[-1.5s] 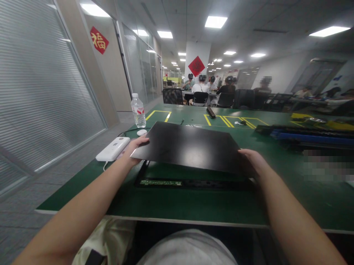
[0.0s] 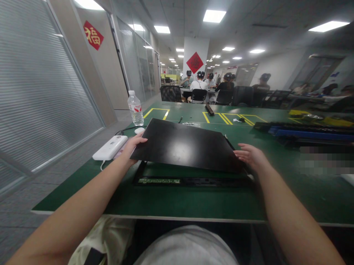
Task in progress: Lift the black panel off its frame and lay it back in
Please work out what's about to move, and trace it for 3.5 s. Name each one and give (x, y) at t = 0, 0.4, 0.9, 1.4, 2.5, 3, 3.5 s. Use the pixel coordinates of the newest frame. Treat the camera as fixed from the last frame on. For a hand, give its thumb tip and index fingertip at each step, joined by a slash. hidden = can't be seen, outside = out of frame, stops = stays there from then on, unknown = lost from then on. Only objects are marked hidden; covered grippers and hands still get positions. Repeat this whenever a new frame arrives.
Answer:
black flat panel: (187, 145) (187, 146) (188, 148) (189, 149) stops
left hand: (148, 140)/(154, 131) (150, 142)/(153, 134) (151, 144)/(155, 136) (154, 145)/(157, 137) (157, 148)/(159, 142) stops
right hand: (240, 150)/(238, 145) (241, 150)/(238, 147) (240, 149)/(238, 149) (242, 150)/(241, 149) (239, 152)/(238, 151) stops

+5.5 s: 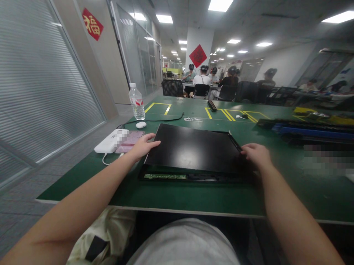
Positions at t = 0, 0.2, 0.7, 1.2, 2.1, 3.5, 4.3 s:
left hand: (163, 143)/(161, 138) (163, 145)/(160, 143) (162, 149)/(159, 146) (162, 150)/(159, 146) (161, 147)/(158, 145) (152, 170)/(169, 151) (157, 164)/(165, 149)

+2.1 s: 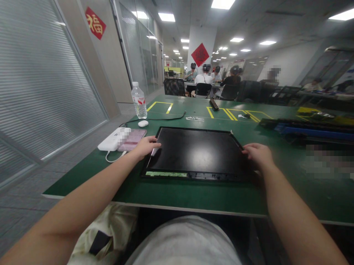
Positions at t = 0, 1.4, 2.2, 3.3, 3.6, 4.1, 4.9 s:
left hand: (163, 145)/(160, 144) (154, 168)/(171, 150) (159, 162)/(167, 148) (154, 144)/(161, 140) (154, 144)/(160, 140) (157, 144)/(161, 140) (157, 168)/(169, 148)

